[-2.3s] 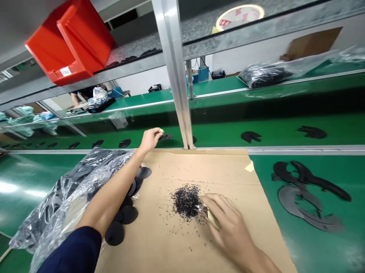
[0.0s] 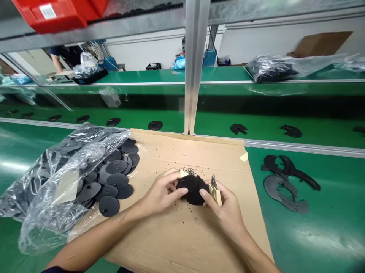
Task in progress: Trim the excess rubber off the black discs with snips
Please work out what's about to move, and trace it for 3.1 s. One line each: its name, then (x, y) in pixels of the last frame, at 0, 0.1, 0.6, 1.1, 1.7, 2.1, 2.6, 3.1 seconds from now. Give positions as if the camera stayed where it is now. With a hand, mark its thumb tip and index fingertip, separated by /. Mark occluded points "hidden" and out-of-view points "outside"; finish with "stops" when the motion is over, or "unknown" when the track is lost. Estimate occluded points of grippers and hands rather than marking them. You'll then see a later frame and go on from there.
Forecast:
metal snips with yellow handles: (215, 191) (210, 192) (208, 192) (201, 196) (199, 205) (199, 203) (200, 200) (198, 198)
black rubber disc: (192, 190) (190, 189) (191, 196) (190, 205) (189, 203) (187, 203) (187, 198) (183, 201)
left hand: (185, 188)/(189, 178) (186, 188)/(190, 172) (180, 190)/(187, 176) (182, 197)/(192, 182) (182, 195)/(187, 187) (183, 195)/(185, 189) (182, 195)/(185, 184) (184, 199)/(187, 191)
right hand: (200, 186)/(200, 188) (197, 187)/(198, 189) (190, 189)/(193, 187) (189, 192)/(189, 188) (192, 199)/(187, 196) (191, 199)/(186, 195) (191, 197)/(187, 193) (196, 193)/(188, 186)

